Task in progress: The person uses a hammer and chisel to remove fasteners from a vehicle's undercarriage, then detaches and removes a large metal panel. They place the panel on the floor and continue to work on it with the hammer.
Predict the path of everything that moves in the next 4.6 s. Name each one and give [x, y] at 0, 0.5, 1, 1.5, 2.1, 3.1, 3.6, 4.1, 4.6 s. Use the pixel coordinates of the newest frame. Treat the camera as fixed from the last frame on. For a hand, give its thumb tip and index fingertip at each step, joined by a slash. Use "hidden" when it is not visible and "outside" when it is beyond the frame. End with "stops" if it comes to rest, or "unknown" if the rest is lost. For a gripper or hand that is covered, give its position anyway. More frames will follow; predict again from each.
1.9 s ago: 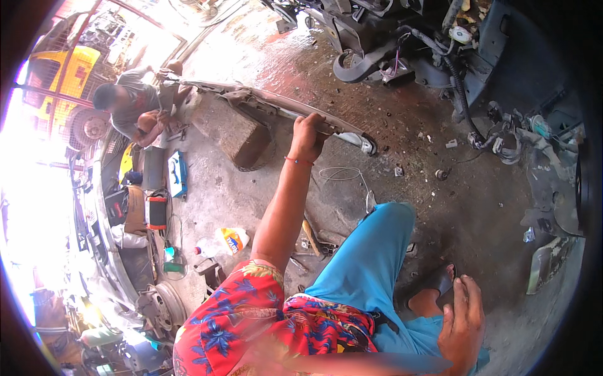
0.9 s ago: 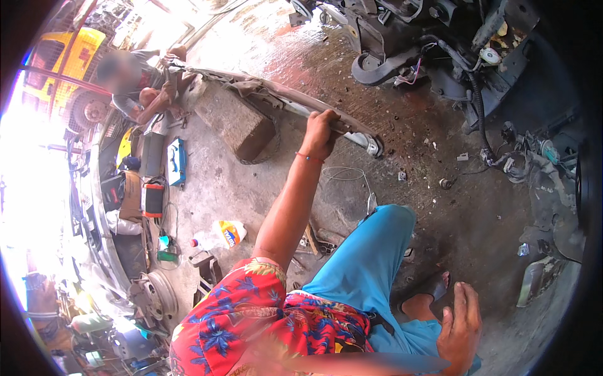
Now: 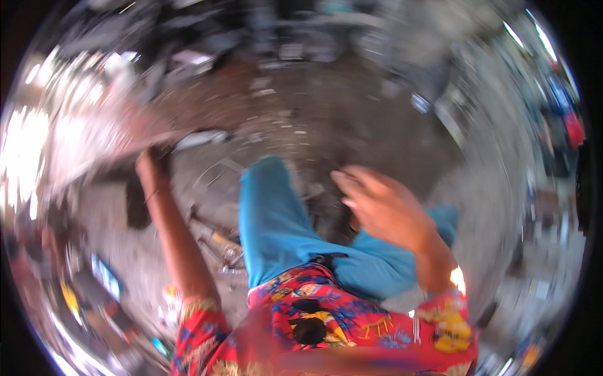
large grey and teal metal panel: [137, 155] [161, 148] [176, 145] [170, 147] [162, 152] [105, 199] [142, 202] [149, 196] [147, 204]
left hand: [158, 145]/[161, 142] [151, 133]/[158, 132] [162, 128]/[164, 130] [154, 134]/[158, 135] [150, 139]/[162, 136] [185, 174]/[186, 166] [205, 226]/[201, 221] [206, 232]/[202, 230] [196, 240]/[195, 237]
right hand: [354, 205]/[340, 177] [319, 189]/[321, 174] [318, 175]/[319, 164] [321, 178]/[323, 168] [320, 184]/[323, 172] [305, 163]/[293, 147] [320, 167]/[308, 149] [314, 176]/[302, 158] [308, 173]/[297, 157]

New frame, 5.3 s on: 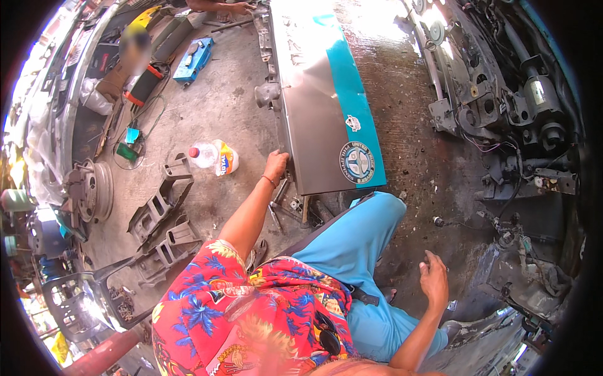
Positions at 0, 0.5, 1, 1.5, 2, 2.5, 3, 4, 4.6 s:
large grey and teal metal panel: [318, 102] [319, 91] [320, 92] [325, 91] [327, 93] [327, 93] [329, 91] stops
left hand: [287, 156]/[288, 157] [282, 132]/[284, 142] [282, 132]/[285, 139] [297, 132]/[298, 139] stops
right hand: [424, 264]/[429, 251] [424, 267]/[429, 254] [424, 270]/[429, 257] [425, 275]/[430, 262] [422, 279]/[428, 267] stops

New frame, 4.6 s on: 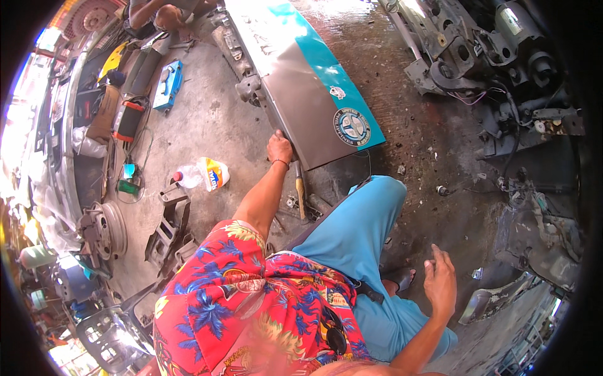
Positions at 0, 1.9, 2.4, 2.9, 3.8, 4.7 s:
large grey and teal metal panel: [300, 79] [301, 86] [304, 81] [309, 78] [332, 73] [313, 61]
left hand: [278, 129]/[280, 137] [282, 127]/[283, 134] [281, 124]/[280, 130] [297, 111]/[303, 115] [353, 67]/[355, 74] [355, 78]/[350, 80]
right hand: [430, 263]/[436, 246] [429, 265]/[434, 249] [428, 267]/[433, 252] [424, 276]/[430, 261] [426, 280]/[434, 263] [432, 261]/[437, 244]

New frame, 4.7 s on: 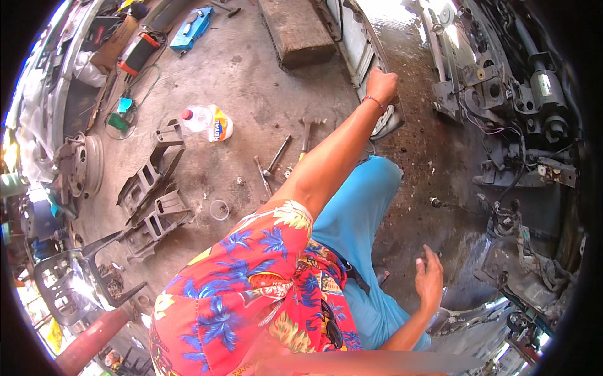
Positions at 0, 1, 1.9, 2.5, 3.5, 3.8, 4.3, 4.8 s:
large grey and teal metal panel: [358, 47] [362, 52] [377, 64] [385, 80] [376, 65] [372, 62] stops
hammer with yellow and black handle: [305, 144] [305, 144] [305, 144] [305, 144] [305, 144] [335, 127] [353, 75] [349, 75]
left hand: [391, 76]/[385, 76] [396, 77]/[386, 75] [407, 79]/[401, 74] [394, 66]/[394, 70] [412, 81]/[399, 72] [412, 82]/[398, 73] [417, 83]/[405, 75] [416, 82]/[406, 76]
right hand: [421, 262]/[426, 247] [417, 254]/[423, 239] [418, 255]/[424, 242] [406, 262]/[413, 250] [311, 173]/[312, 169] [332, 150]/[335, 146] [345, 88]/[350, 89] [343, 88]/[349, 89]

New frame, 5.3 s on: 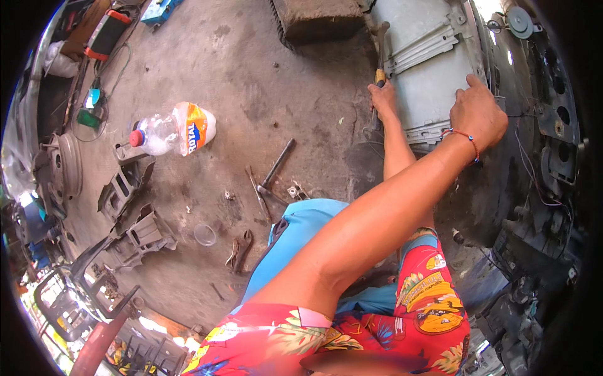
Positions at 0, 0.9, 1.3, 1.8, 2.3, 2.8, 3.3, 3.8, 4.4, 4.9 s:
large grey and teal metal panel: [429, 56] [425, 54] [425, 52] [419, 41] [411, 29] [402, 15] [401, 10] [402, 5] outside outside
hammer with yellow and black handle: [381, 68] [379, 61] [380, 84] [409, 229] [474, 267] [467, 243] [390, 174] [312, 120] hidden hidden
left hand: [489, 109]/[471, 91] [488, 110]/[471, 93] [491, 111]/[472, 93] [484, 108]/[463, 91] [478, 107]/[457, 90] [465, 105]/[449, 85] [477, 105]/[456, 89] [469, 106]/[449, 87] [434, 84]/[426, 63] [454, 64]/[453, 61]
right hand: [368, 85]/[374, 87] [367, 77]/[373, 80] [368, 106]/[372, 107] [412, 240]/[415, 230] [477, 287]/[489, 279] [475, 257]/[484, 247] [391, 187]/[392, 172] [408, 195]/[412, 188] [401, 154]/[418, 144] [416, 148]/[419, 128]

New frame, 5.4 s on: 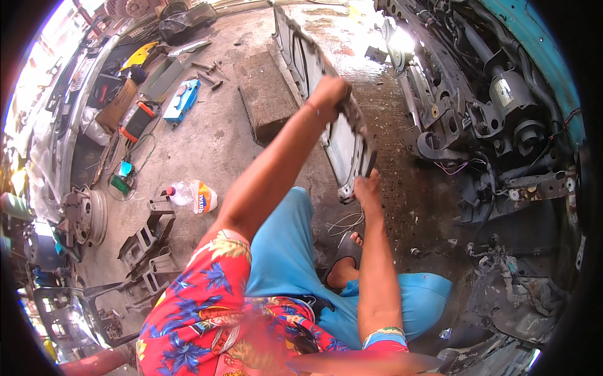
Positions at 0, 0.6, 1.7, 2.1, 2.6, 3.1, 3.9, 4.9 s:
large grey and teal metal panel: [325, 99] [278, 102] [286, 111] [287, 116] [287, 116] [292, 121] [276, 117] [283, 115]
left hand: [348, 85]/[350, 86] [341, 28]/[338, 37] [242, 146]/[224, 126] [231, 169]/[227, 167] [236, 176]/[233, 173] [262, 193]/[255, 191] [253, 195]/[252, 193] [274, 194]/[266, 189]
right hand: [362, 179]/[356, 174] [274, 135]/[272, 134] [272, 199]/[269, 196] [265, 205]/[260, 207] [336, 175]/[355, 167] [357, 168]/[360, 168] [352, 162]/[359, 156] [411, 249]/[418, 225]

